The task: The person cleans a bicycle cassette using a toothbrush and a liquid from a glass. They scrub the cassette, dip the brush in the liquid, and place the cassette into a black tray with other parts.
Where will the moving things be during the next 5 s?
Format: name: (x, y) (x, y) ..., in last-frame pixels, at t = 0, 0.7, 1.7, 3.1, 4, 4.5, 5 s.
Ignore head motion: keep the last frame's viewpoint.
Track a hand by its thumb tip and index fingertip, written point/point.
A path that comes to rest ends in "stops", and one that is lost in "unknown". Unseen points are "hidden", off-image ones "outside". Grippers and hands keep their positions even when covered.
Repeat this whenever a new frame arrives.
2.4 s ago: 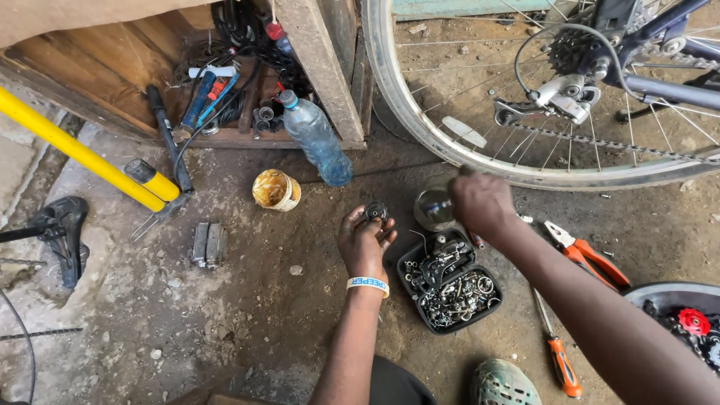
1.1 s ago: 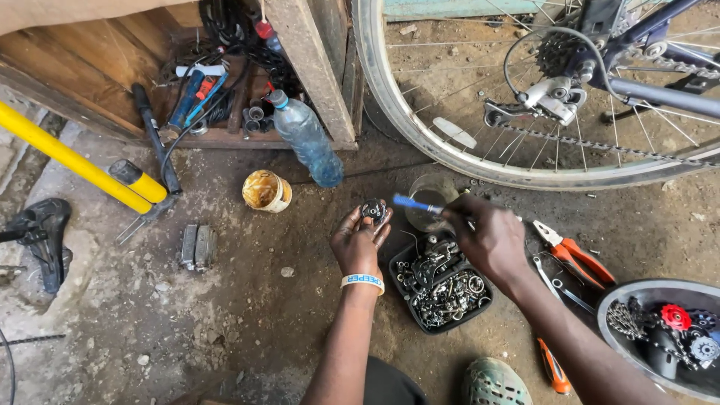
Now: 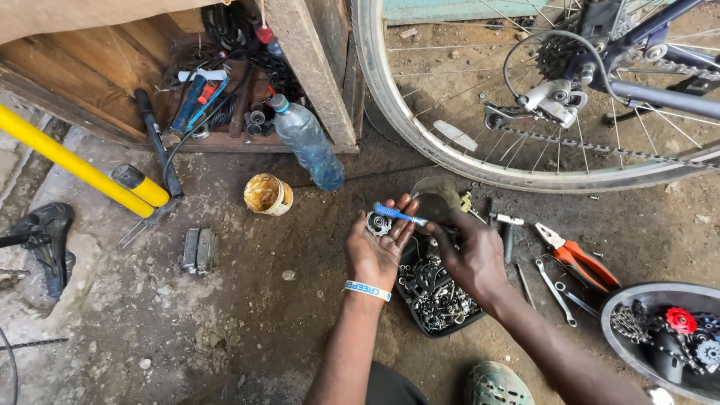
blue and white toothbrush: (403, 216) (438, 205) outside outside (432, 255) (489, 250) (575, 283)
black toothed pulley wheel: (379, 223) (417, 224) hidden hidden outside stops
dark metal derailleur body: (440, 265) (440, 265) (440, 265) (440, 265) (440, 265) (469, 258) (521, 287)
left hand: (361, 211)/(391, 202) (408, 205)/(428, 202) (394, 247)/(396, 242) (395, 264)/(390, 252) (415, 266)/(411, 257) (391, 253)/(387, 250) (427, 273)/(417, 268)
right hand: (427, 231)/(430, 229) (425, 223)/(426, 231) outside outside (456, 260)/(445, 238) (464, 274)/(472, 254) (522, 296)/(528, 302)

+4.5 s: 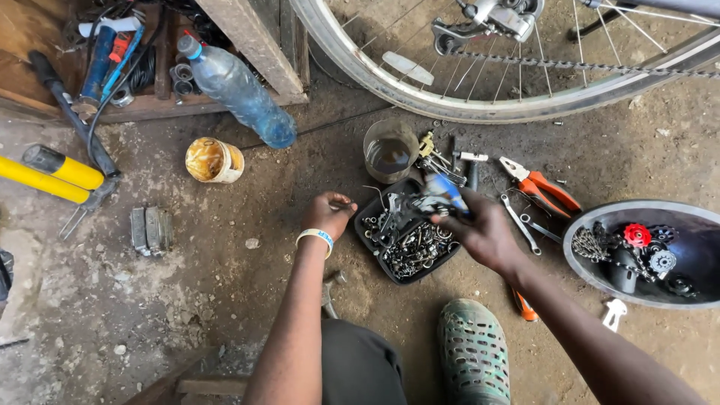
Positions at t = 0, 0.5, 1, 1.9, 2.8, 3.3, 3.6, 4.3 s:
blue and white toothbrush: (450, 194) (537, 217) (505, 228) (423, 236) (383, 158) (395, 155) (398, 156) hidden
grey toothed pulley wheel: hidden hidden hidden (394, 183) (328, 173) (347, 166) (346, 165) (342, 156)
dark metal derailleur body: (430, 205) (483, 228) (466, 238) (429, 253) (408, 257) stops
left hand: (355, 208)/(350, 206) (393, 225)/(383, 220) (407, 209)/(407, 203) (389, 188)/(381, 182) (317, 180)/(328, 152) (366, 175)/(339, 140) (368, 175)/(339, 138) (340, 171)/(334, 148)
right hand: (426, 222)/(434, 200) (485, 236)/(492, 242) (456, 253)/(471, 243) (430, 261)/(432, 231) (416, 147)/(416, 149) (430, 150)/(427, 149) (424, 148)/(432, 160) (408, 150)/(413, 152)

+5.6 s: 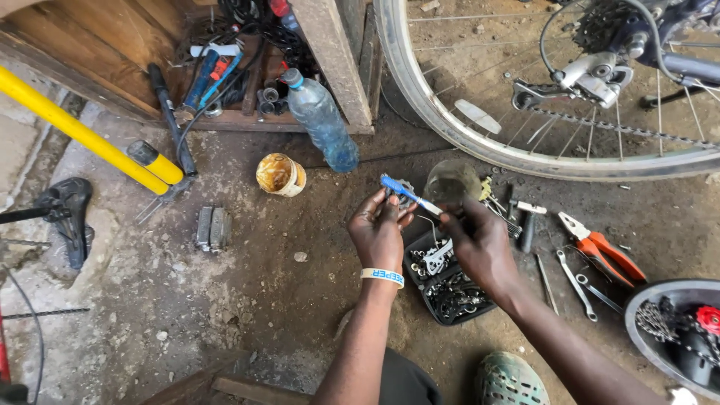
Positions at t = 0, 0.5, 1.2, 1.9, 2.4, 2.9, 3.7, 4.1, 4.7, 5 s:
blue and white toothbrush: (414, 197) (418, 203) (409, 201) (467, 185) (462, 180) (458, 177) (403, 206) (418, 192) (418, 196) (435, 208)
grey toothed pulley wheel: (399, 195) (397, 204) (386, 198) (376, 192) (375, 192) (377, 198) (392, 200) (389, 201) (394, 198) (386, 195)
left hand: (395, 198)/(393, 186) (396, 203)/(393, 193) (381, 199)/(376, 186) (372, 199)/(366, 187) (383, 199)/(368, 183) (387, 203)/(378, 191) (398, 209)/(393, 192) (395, 207)/(386, 192) (401, 203)/(392, 189) (392, 199)/(385, 187)
right hand: (438, 221)/(433, 213) (441, 226)/(435, 221) (431, 225)/(427, 226) (504, 193)/(492, 189) (469, 195)/(471, 197) (487, 185)/(491, 181) (432, 220)/(431, 222) (440, 212)/(439, 209) (435, 214)/(436, 217) (454, 229)/(455, 232)

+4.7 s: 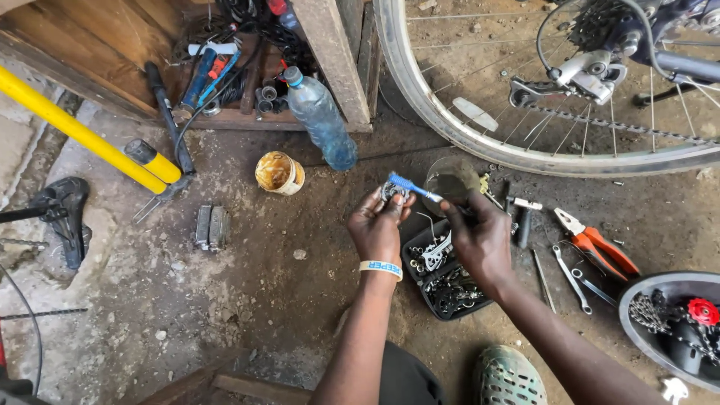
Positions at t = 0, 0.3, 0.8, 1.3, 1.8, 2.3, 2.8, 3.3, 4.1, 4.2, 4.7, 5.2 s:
blue and white toothbrush: (419, 190) (435, 202) (421, 191) (424, 198) (416, 188) (461, 181) (428, 190) (586, 239) (571, 312) (570, 311) (449, 265) (434, 270)
grey toothed pulley wheel: (394, 192) (386, 190) (404, 195) (388, 191) (404, 196) (375, 194) (382, 200) (383, 204) (448, 215) (446, 213) (380, 201) (377, 199)
orange-handled screwdriver: (554, 311) (554, 311) (554, 311) (554, 311) (554, 311) (554, 311) (554, 311) (554, 311) (565, 316) (567, 313) (431, 251) (425, 252)
left hand: (401, 198)/(392, 183) (392, 194)/(385, 182) (414, 200)/(408, 185) (397, 198)/(387, 184) (413, 198)/(407, 184) (384, 198)/(376, 187) (390, 198)/(386, 193) (395, 202)/(391, 201) (453, 218)/(458, 213) (446, 210)/(454, 211) (380, 198)/(388, 197) (379, 199)/(384, 192)
right hand: (435, 207)/(436, 211) (454, 222)/(455, 225) (448, 208)/(447, 209) (442, 215)/(442, 219) (438, 208)/(438, 212) (476, 202)/(479, 200) (436, 214)/(443, 210) (556, 237)/(538, 254) (553, 331)/(572, 337) (558, 330)/(573, 334) (460, 286)/(448, 254) (444, 287)/(435, 255)

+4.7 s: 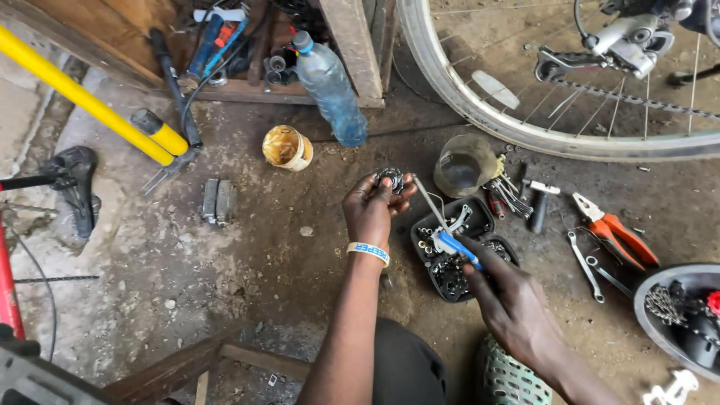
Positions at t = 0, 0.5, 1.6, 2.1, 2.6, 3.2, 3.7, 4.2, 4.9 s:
blue and white toothbrush: (459, 249) (443, 253) (434, 244) (435, 247) (439, 248) stops
grey toothed pulley wheel: (390, 181) (387, 179) (387, 178) (388, 177) (391, 180) (398, 180) (401, 181) (403, 180) (406, 176)
right hand: (469, 271)/(458, 238) (453, 271)/(445, 238) (447, 263)/(438, 233) (449, 264)/(441, 230) (455, 264)/(443, 230) (457, 267)/(448, 231) (453, 266)/(447, 232) stops

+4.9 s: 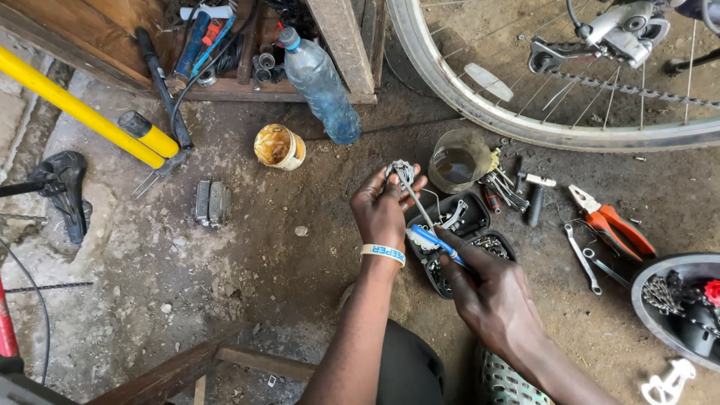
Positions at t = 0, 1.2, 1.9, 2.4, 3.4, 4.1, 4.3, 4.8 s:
blue and white toothbrush: (440, 244) (445, 266) (443, 255) (443, 245) (439, 252) (438, 247) (442, 253) (448, 256)
grey toothed pulley wheel: (401, 173) (384, 166) (389, 169) (393, 171) (387, 176) (396, 177) (388, 177) (389, 171)
orange-handled screwdriver: (436, 233) (437, 248) (443, 236) (445, 230) (441, 233) (442, 232) (442, 235) (437, 236)
left hand: (397, 179)/(403, 166) (385, 181)/(376, 167) (394, 185)/(393, 182) (401, 191)/(403, 177) (393, 184)/(396, 176) (406, 183)/(408, 174) (395, 181)/(398, 177) (391, 177)/(386, 156)
right hand: (447, 263)/(438, 229) (451, 283)/(443, 247) (452, 274)/(446, 237) (455, 265)/(449, 227) (452, 271)/(446, 234) (450, 267)/(445, 229) (452, 272)/(446, 236) (456, 275)/(445, 242)

